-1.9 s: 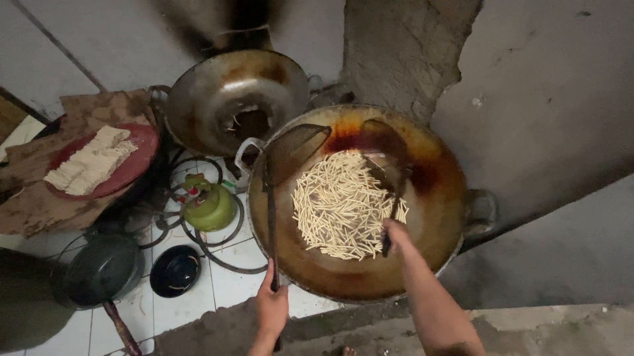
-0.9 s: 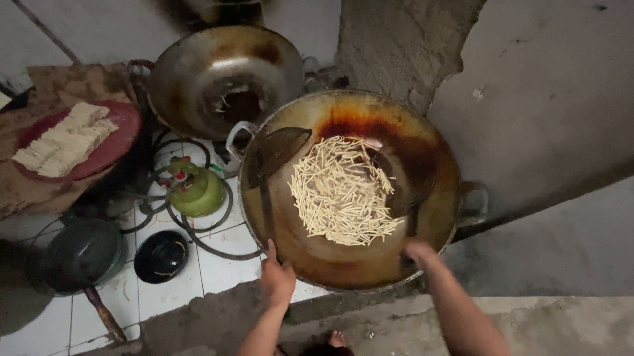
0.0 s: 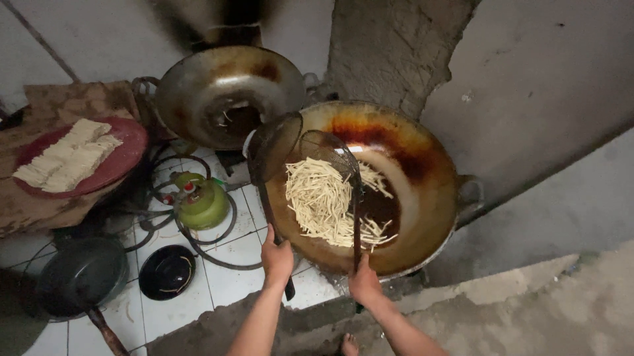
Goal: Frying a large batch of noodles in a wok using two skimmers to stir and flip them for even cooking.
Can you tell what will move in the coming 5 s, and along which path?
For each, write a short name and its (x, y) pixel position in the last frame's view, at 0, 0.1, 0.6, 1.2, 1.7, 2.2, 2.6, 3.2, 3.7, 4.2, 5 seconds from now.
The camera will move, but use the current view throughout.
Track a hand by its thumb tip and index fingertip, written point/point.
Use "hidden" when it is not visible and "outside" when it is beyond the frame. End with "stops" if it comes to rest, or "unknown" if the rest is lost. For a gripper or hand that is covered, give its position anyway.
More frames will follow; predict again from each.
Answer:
fine-mesh skimmer with long wooden handle: (258, 176) (254, 177) (245, 173) (264, 181) (278, 189) (285, 188) (285, 183) (284, 188) (282, 185) (286, 188) (301, 174)
wire skimmer with dark wooden handle: (356, 183) (354, 184) (352, 193) (361, 204) (394, 185) (388, 202) (405, 197) (405, 190) (371, 164) (373, 158) (401, 152)
batch of pale noodle sticks: (328, 201) (324, 203) (334, 205) (348, 196) (366, 195) (362, 201) (362, 194) (366, 191) (354, 203) stops
left hand: (284, 241)/(267, 224) (278, 243)/(262, 224) (270, 242)/(254, 224) (293, 249)/(273, 230) (309, 251)/(288, 238) (318, 260)/(295, 239) (315, 264)/(297, 242) (313, 265)/(294, 244) (312, 267)/(292, 247) (324, 276)/(302, 255) (332, 274)/(310, 245)
right hand: (352, 268)/(361, 257) (350, 275)/(356, 264) (362, 290)/(365, 263) (391, 287)/(384, 259) (421, 273)/(418, 245) (423, 275)/(421, 251) (454, 285)/(439, 256) (456, 276)/(448, 246) (404, 233)/(407, 217) (402, 235)/(405, 226) (437, 239)/(440, 227)

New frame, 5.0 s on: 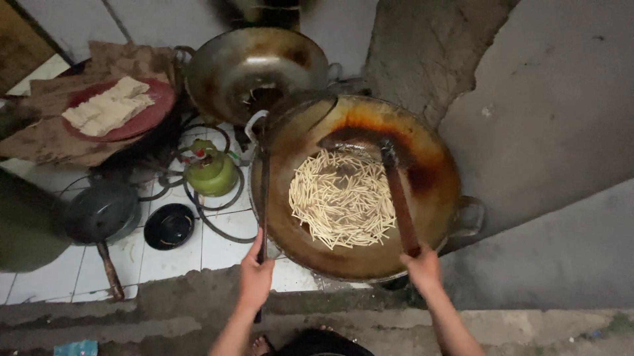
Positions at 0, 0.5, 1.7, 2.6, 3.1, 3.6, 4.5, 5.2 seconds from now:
fine-mesh skimmer with long wooden handle: (265, 158) (279, 128) (238, 191) (240, 201) (236, 201) (238, 201) (226, 191) (224, 189)
wire skimmer with dark wooden handle: (388, 158) (404, 176) (430, 262) (439, 264) (436, 262) (433, 259) (434, 260) (428, 259)
left hand: (270, 261)/(258, 229) (251, 259)/(247, 230) (201, 301)/(198, 276) (212, 297)/(209, 274) (205, 300)/(203, 276) (210, 300)/(211, 286) stops
right hand: (402, 256)/(411, 245) (401, 283)/(405, 283) outside outside unknown

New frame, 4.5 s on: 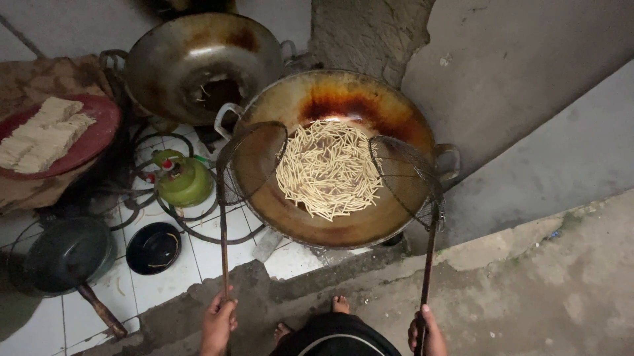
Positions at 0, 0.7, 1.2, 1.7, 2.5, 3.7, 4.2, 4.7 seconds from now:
right hand: (424, 304)/(417, 321) (423, 306)/(418, 330) (422, 306)/(415, 325) (421, 306)/(413, 323) (419, 304)/(410, 332) (422, 305)/(405, 317) (422, 304)/(412, 314) (422, 304)/(410, 315)

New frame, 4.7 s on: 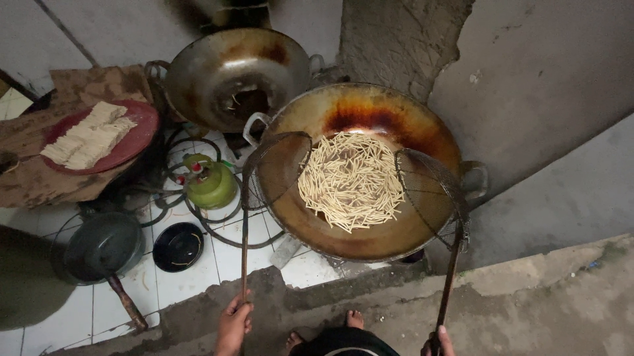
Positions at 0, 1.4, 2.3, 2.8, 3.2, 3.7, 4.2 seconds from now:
wire skimmer with dark wooden handle: (461, 220) (371, 203) (402, 183) (424, 178) (421, 158) (397, 155) (401, 141)
left hand: (250, 305)/(250, 290) (255, 303)/(254, 288) (262, 302)/(259, 291) (268, 300)/(265, 289) (275, 299)/(273, 299) (278, 297)/(280, 298) (278, 299)/(271, 287)
right hand: (443, 325)/(429, 336) (372, 257)/(377, 266) (410, 256)/(416, 264) (421, 241)/(424, 251) (424, 231)/(423, 228) (400, 203)/(402, 208) (412, 219)/(412, 223)

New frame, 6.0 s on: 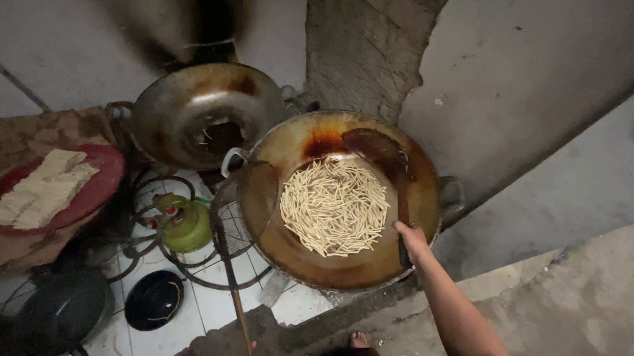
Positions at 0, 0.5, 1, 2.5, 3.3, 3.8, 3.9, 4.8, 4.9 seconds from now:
wire skimmer with dark wooden handle: (401, 170) (403, 199) (408, 199) (362, 169) (345, 167) (347, 162) (349, 161) (374, 208) (371, 214)
right hand: (393, 223)/(392, 221) (405, 257)/(406, 251) (412, 259)/(414, 252) (362, 208)/(362, 214) (339, 208)/(342, 215) (353, 210)/(360, 215) (360, 215)/(367, 219) (390, 273)/(393, 280) (388, 276)/(391, 284)

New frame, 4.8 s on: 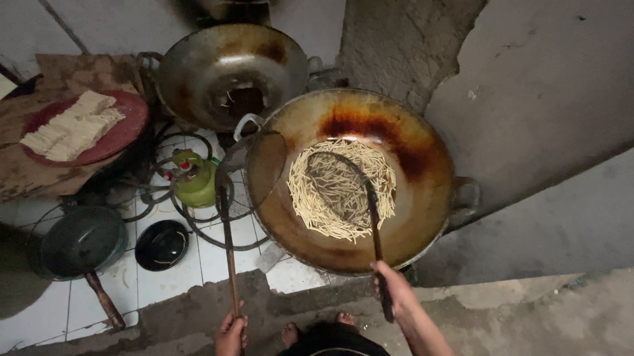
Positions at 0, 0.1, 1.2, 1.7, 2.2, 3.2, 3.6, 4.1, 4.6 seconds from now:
fine-mesh skimmer with long wooden handle: (224, 200) (222, 197) (262, 187) (266, 200) (236, 223) (222, 235) stops
wire skimmer with dark wooden handle: (371, 196) (368, 201) (417, 208) (428, 204) (445, 238) (461, 274) (460, 256) (444, 252) (445, 251)
left hand: (243, 317)/(241, 302) (243, 317)/(241, 301) (273, 301)/(257, 289) (280, 313)/(271, 298) (252, 340)/(247, 321) (225, 354)/(225, 340) (229, 353)/(229, 340) (232, 347)/(229, 335) (239, 341)/(234, 336)
right hand: (375, 263)/(376, 270) (373, 266)/(374, 274) (427, 311)/(432, 316) (443, 306)/(455, 299) (445, 352)/(450, 344) outside outside outside outside

